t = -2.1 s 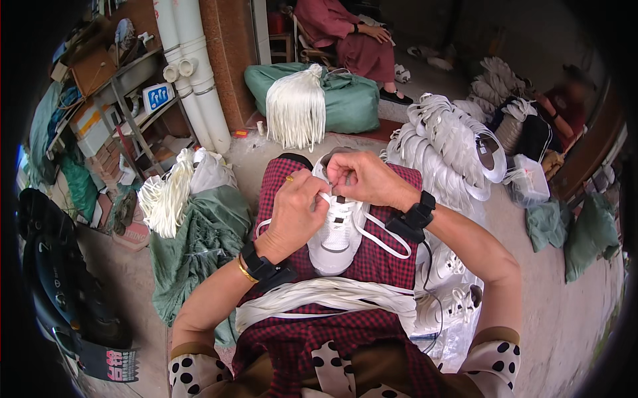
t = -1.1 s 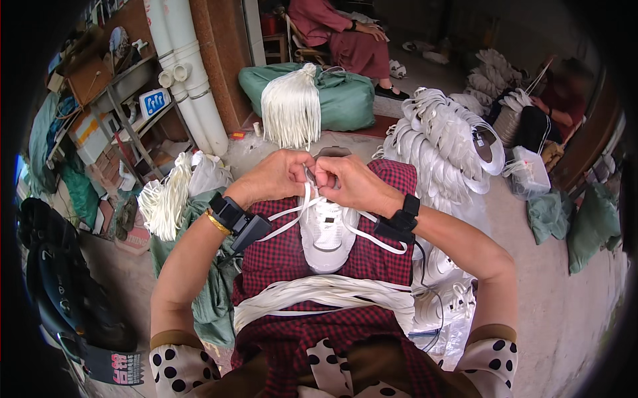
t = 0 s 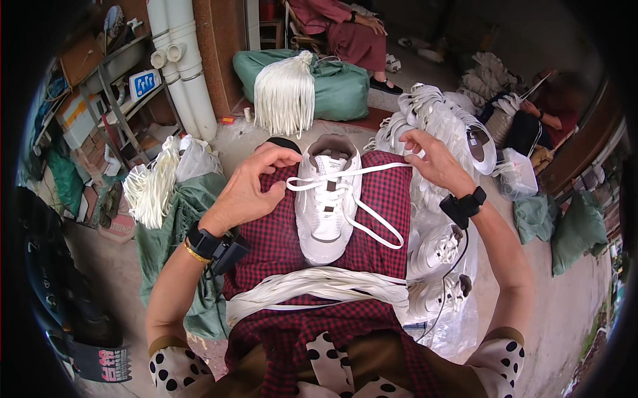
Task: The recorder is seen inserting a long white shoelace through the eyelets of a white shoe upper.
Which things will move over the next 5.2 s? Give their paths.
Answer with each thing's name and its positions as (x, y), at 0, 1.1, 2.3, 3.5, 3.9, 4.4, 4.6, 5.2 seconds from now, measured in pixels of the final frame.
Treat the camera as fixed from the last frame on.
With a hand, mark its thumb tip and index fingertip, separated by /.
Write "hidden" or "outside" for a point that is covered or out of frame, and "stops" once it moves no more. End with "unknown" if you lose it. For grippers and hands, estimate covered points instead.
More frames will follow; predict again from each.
long white shoelace: (334, 179) (343, 194) (329, 181) (331, 177) (332, 179) (346, 185) (344, 186) (349, 186)
left hand: (291, 188)/(305, 163) (334, 168)/(334, 164) (267, 167)/(274, 143) (203, 162)/(205, 158) (237, 156)/(244, 148) (333, 166)/(337, 164) (334, 168)/(336, 166) (340, 171)/(342, 168)
right hand: (411, 158)/(408, 144) (352, 192)/(354, 169) (377, 180)/(374, 174) (446, 176)/(445, 172) (438, 167)/(438, 160) (358, 172)/(359, 171) (358, 175)/(362, 174) (356, 178)/(353, 162)

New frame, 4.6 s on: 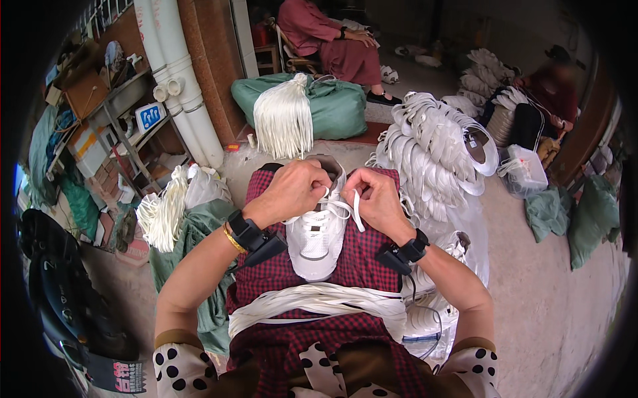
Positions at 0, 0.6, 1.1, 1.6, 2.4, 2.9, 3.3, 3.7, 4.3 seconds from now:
long white shoelace: (332, 205) (337, 205) (310, 199) (309, 203) (313, 205) (314, 205) (305, 204) stops
left hand: (320, 189)/(323, 187) (326, 191)/(328, 188) (256, 152)/(261, 148) (268, 180)/(276, 177) (298, 186)/(301, 181) (298, 190)/(300, 185) (305, 189)/(303, 185) (304, 188)/(303, 185) (305, 192)/(302, 179)
right hand: (345, 193)/(349, 192) (342, 196)/(339, 181) (342, 198)/(348, 190) (349, 206)/(341, 191) (364, 206)/(346, 163) (335, 184)/(321, 160) (324, 190)/(308, 170) (321, 191)/(306, 170) (319, 193)/(305, 168)

